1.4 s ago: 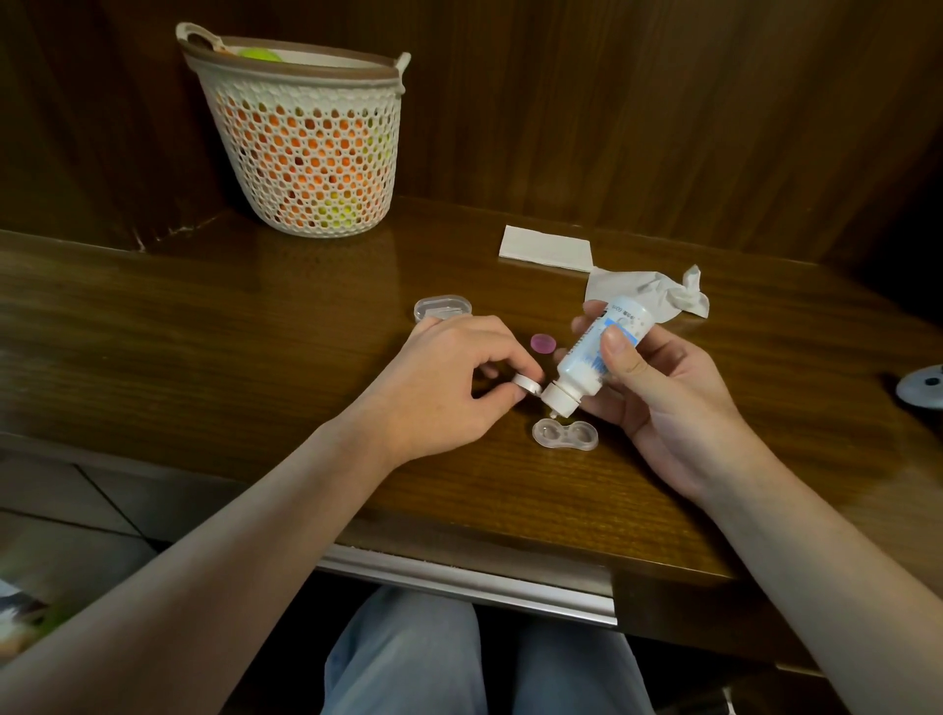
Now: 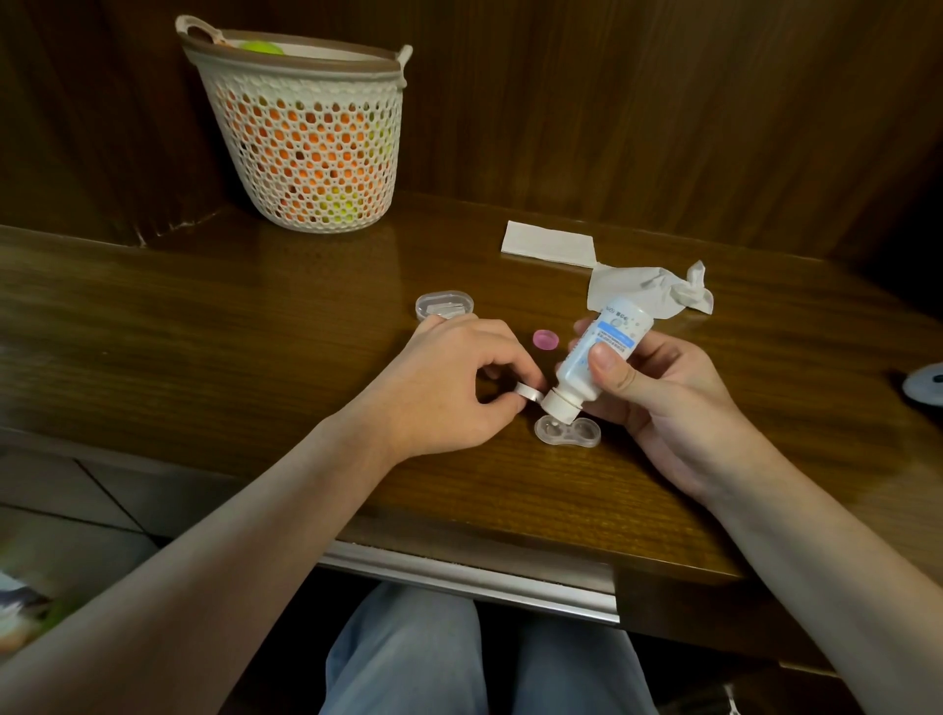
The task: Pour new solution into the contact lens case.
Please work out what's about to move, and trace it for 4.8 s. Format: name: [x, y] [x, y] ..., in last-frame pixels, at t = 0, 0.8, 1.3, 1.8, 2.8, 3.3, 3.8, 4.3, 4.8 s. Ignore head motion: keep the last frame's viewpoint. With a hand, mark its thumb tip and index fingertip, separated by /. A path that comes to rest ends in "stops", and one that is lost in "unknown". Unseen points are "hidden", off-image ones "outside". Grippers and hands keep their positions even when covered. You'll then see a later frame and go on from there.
white solution bottle with blue label: [598, 358] [600, 342] [606, 346] [605, 351] [606, 357] [606, 357] [606, 358] [606, 353] [694, 341]
left hand: [526, 396]/[547, 381] [522, 377]/[540, 362] [498, 389]/[545, 348] [498, 391]/[546, 353] [500, 392]/[545, 364] [502, 392]/[536, 388] [502, 393]/[534, 391] [504, 392]/[534, 392] [543, 401]/[548, 395]
right hand: [600, 349]/[577, 325] [622, 326]/[584, 304] [622, 329]/[589, 310] [623, 330]/[589, 308] [615, 336]/[588, 314] [614, 339]/[588, 315] [615, 339]/[590, 315] [619, 331]/[591, 309] [716, 341]/[692, 314]

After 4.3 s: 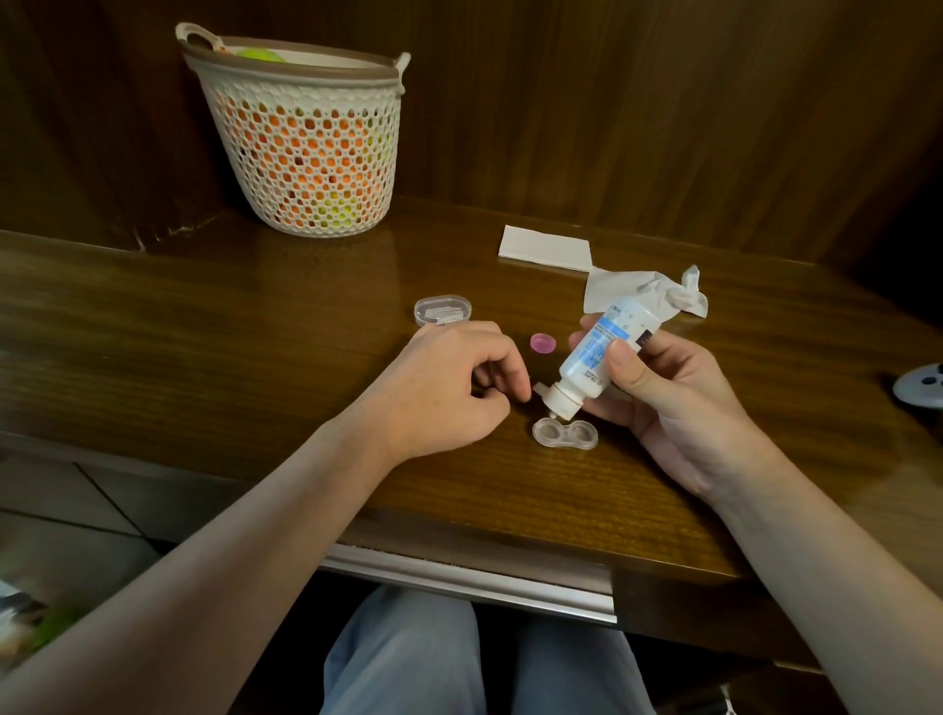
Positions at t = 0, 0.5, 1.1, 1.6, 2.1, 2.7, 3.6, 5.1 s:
white solution bottle with blue label: [603, 357] [688, 345] [651, 365] [650, 369] [653, 367] [655, 369] [655, 366] [621, 359]
left hand: [502, 395]/[532, 395] [541, 404]/[545, 399] [561, 442]/[551, 407] [558, 441]/[551, 409] [558, 442]/[552, 408] [557, 441]/[550, 408] [558, 441]/[551, 407] [511, 353]/[518, 362]
right hand: [615, 335]/[587, 314] [709, 345]/[686, 318] [663, 365]/[639, 336] [659, 372]/[637, 339] [662, 365]/[642, 336] [666, 367]/[643, 337] [669, 363]/[644, 334] [634, 355]/[611, 329]

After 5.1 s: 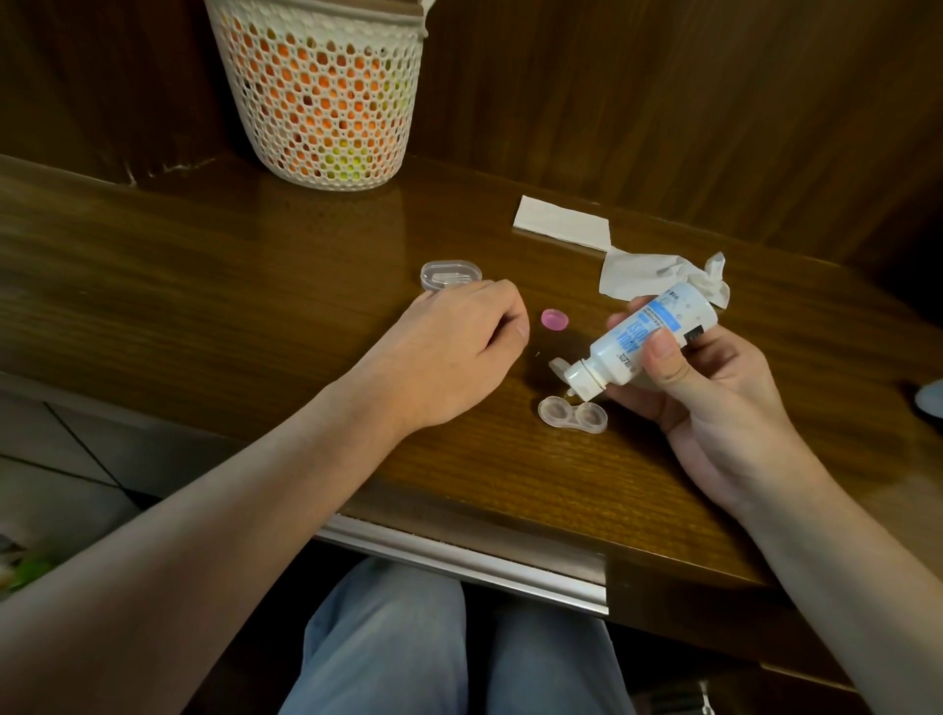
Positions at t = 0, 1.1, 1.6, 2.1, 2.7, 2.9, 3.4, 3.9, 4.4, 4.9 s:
white solution bottle with blue label: [642, 339] [643, 340] [646, 334] [702, 340] [686, 349] stops
right hand: [659, 335]/[634, 306] [657, 336]/[634, 307] [665, 324]/[633, 297] [725, 331]/[692, 310] [705, 338]/[679, 312] [707, 342]/[678, 312] stops

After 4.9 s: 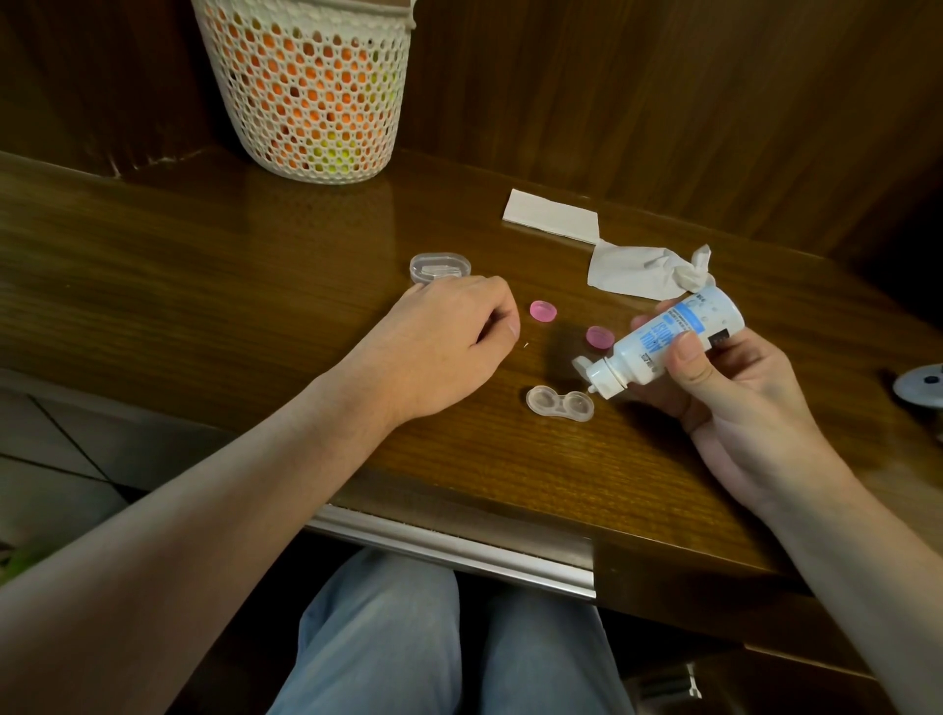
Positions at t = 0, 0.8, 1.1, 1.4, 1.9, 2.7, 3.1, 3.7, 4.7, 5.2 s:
white solution bottle with blue label: [667, 341] [669, 335] [699, 302] [644, 312] [626, 325] [624, 327] [623, 328] [623, 327] [628, 321] [692, 308]
right hand: [692, 330]/[656, 305] [696, 320]/[659, 300] [719, 301]/[694, 276] [661, 307]/[641, 281] [638, 313]/[614, 292] [637, 315]/[613, 296] [637, 317]/[614, 299] [641, 316]/[615, 295] [644, 312]/[617, 293] [715, 303]/[685, 279]

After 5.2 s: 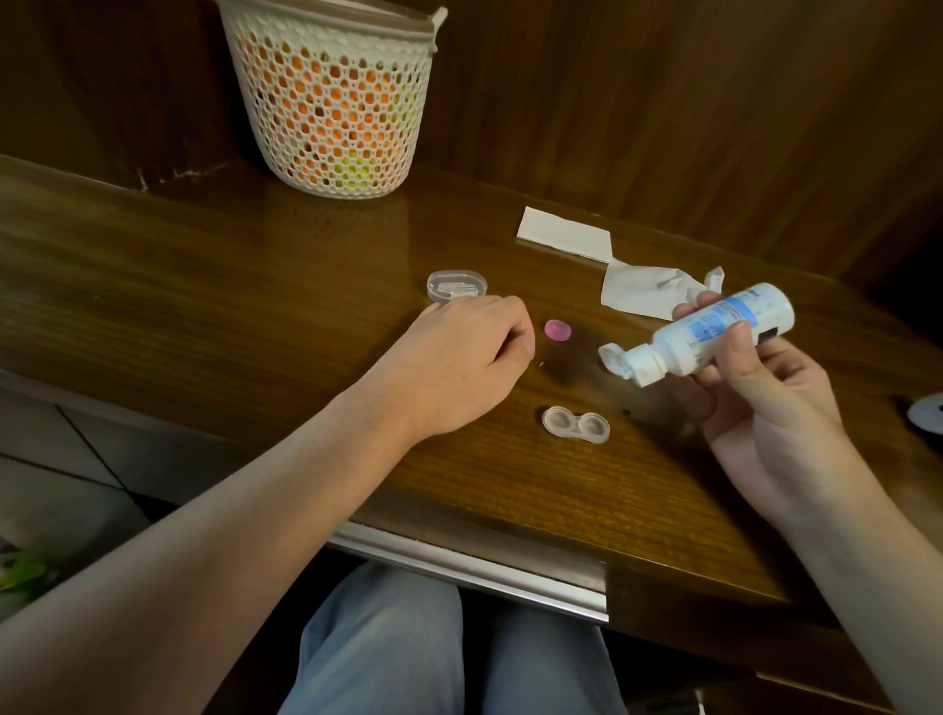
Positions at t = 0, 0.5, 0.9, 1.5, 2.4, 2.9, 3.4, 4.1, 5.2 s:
white solution bottle with blue label: [709, 333] [683, 358] [680, 360] [681, 360] [681, 362] [688, 348] [642, 337] [636, 346] [637, 345]
right hand: [733, 329]/[702, 304] [703, 358]/[678, 326] [696, 359]/[671, 330] [698, 356]/[675, 328] [702, 359]/[667, 327] [716, 344]/[681, 321] [667, 326]/[634, 304] [652, 337]/[632, 311] [654, 340]/[630, 316]

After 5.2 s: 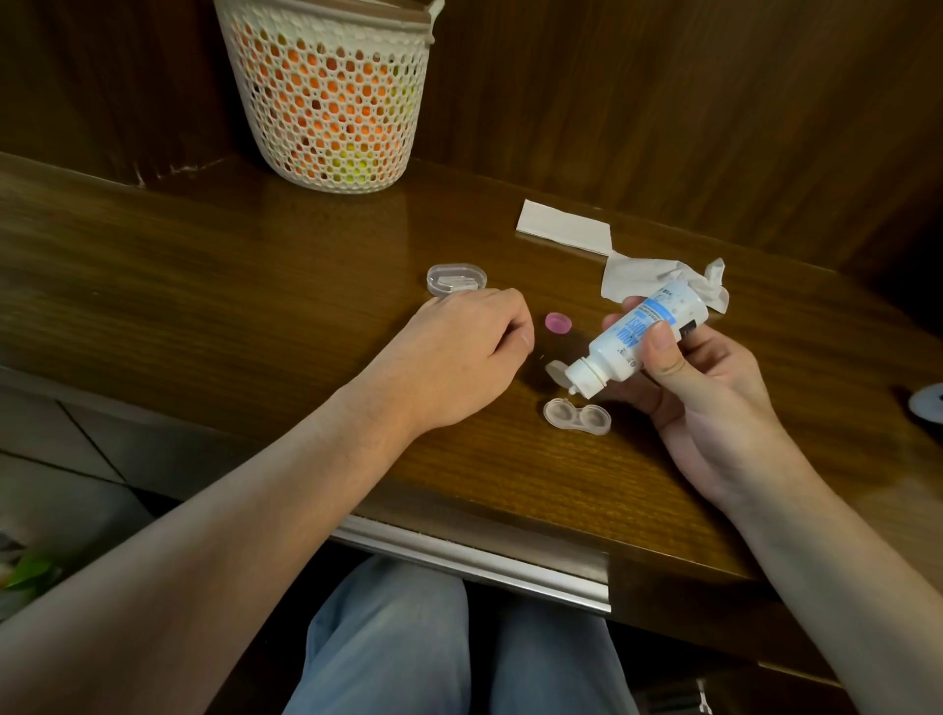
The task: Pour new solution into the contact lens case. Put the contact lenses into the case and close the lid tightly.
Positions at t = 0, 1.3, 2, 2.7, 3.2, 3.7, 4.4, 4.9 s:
white solution bottle with blue label: [638, 336] [713, 269] [796, 269] [818, 268] [818, 307] [792, 333] [799, 328] [799, 328]
left hand: [527, 331]/[534, 342] [593, 251]/[621, 232] [710, 201]/[718, 135] [755, 128]/[845, 207] [830, 132]/[843, 187] [713, 292]/[703, 304] [575, 323]/[591, 322] [565, 365]/[579, 357]
right hand: [655, 331]/[630, 308] [756, 266]/[682, 262] [815, 266]/[722, 274] [835, 241]/[745, 261] [793, 288]/[739, 280] [758, 323]/[803, 323] [600, 351]/[629, 308] [616, 344]/[610, 315]

